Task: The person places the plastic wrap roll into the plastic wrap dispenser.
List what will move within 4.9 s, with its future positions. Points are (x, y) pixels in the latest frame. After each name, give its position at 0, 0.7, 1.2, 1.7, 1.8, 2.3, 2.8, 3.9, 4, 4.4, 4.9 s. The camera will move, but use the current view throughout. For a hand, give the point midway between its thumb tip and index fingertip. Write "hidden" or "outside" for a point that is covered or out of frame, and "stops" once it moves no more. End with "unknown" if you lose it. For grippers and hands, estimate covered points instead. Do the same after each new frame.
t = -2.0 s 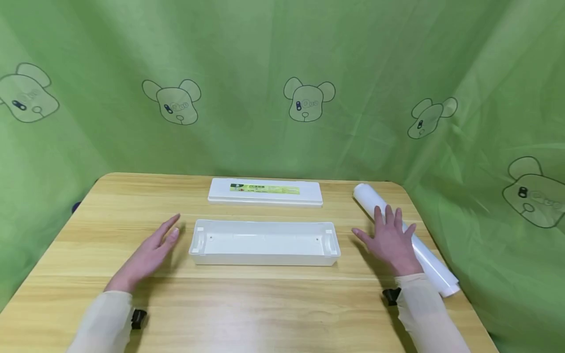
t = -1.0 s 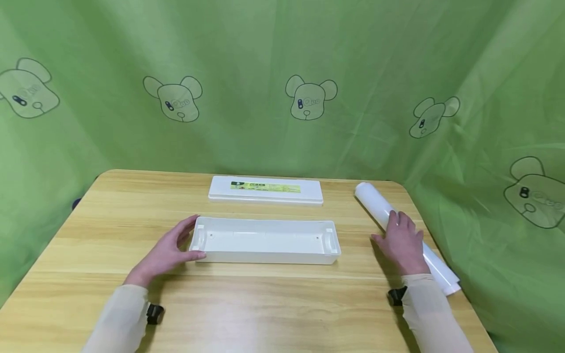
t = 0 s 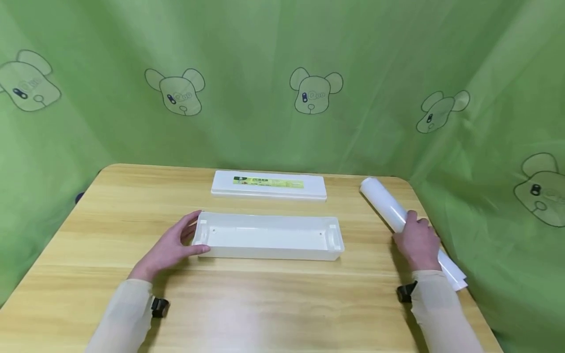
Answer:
plastic wrap roll: (409, 229) (407, 229) (400, 224) (395, 221) (395, 221) (387, 220) (381, 217) (363, 211) (363, 211) (359, 209) (349, 210)
right hand: (417, 227) (416, 229) (407, 222) (401, 218) (400, 217) (392, 217) (386, 213) (369, 207) (369, 207) (366, 207) (358, 208)

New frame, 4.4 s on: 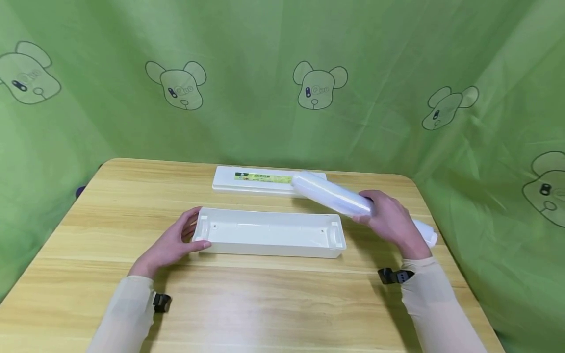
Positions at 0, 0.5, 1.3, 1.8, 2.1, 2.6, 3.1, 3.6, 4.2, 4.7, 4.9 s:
plastic wrap roll: (362, 207) (352, 208) (339, 210) (329, 211) (326, 212) (315, 213) (307, 214) (300, 216) (291, 218) (286, 221) (284, 222)
right hand: (369, 205) (361, 206) (348, 208) (339, 210) (336, 211) (327, 212) (319, 213) (312, 214) (303, 217) (298, 220) (297, 220)

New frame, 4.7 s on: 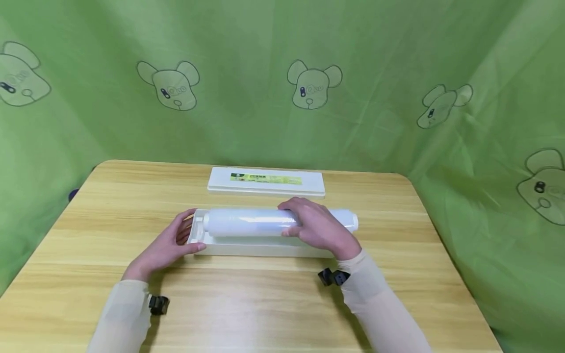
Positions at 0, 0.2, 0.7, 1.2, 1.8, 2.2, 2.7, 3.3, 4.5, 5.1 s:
plastic wrap roll: (282, 222) (280, 222) (275, 224) (268, 225) (263, 227) (264, 228) stops
right hand: (293, 220) (292, 221) (288, 222) (283, 224) (277, 226) (277, 227) (278, 227) stops

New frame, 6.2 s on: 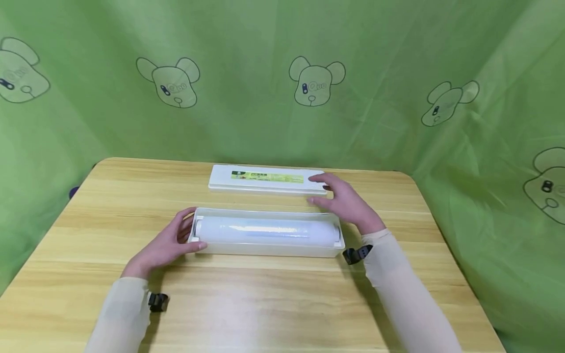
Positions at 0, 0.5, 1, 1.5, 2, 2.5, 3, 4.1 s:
right hand: (322, 189) (329, 184) (334, 180) (335, 180) (334, 181) stops

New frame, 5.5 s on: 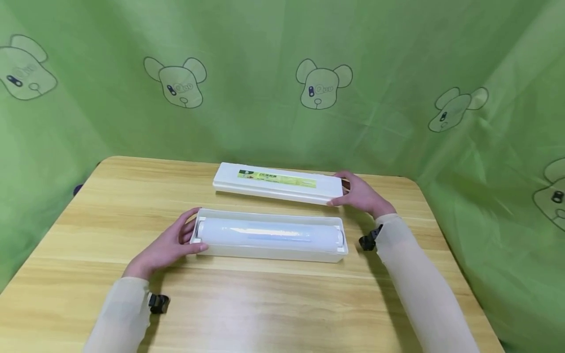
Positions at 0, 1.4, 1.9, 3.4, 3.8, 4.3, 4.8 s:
white dispenser lid with green label: (277, 182) (278, 187) (276, 189) (273, 197) stops
left hand: (218, 224) (219, 225) (219, 225) (226, 190) (224, 191) stops
right hand: (344, 189) (350, 192) (350, 193) (349, 201) (347, 199) (349, 199) (351, 201)

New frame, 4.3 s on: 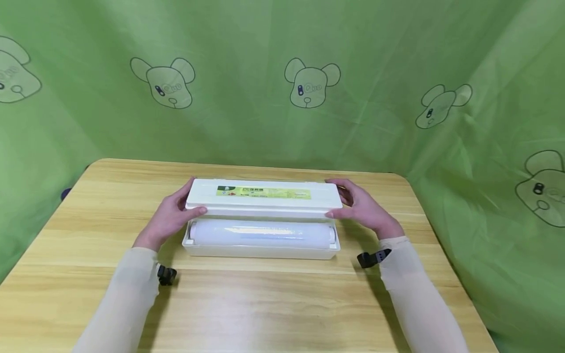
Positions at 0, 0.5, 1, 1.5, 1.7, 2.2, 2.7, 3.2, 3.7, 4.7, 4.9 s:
white dispenser lid with green label: (264, 196) (263, 199) (264, 202) (263, 206) (262, 208) (261, 211) (262, 219) (262, 221) stops
left hand: (215, 192) (215, 195) (213, 197) (213, 204) (212, 207) (209, 209) (209, 218) (210, 220) (210, 222) stops
right hand: (340, 196) (342, 199) (342, 204) (342, 208) (343, 210) (342, 213) (342, 220) (342, 223) (340, 224) (341, 228) (340, 230)

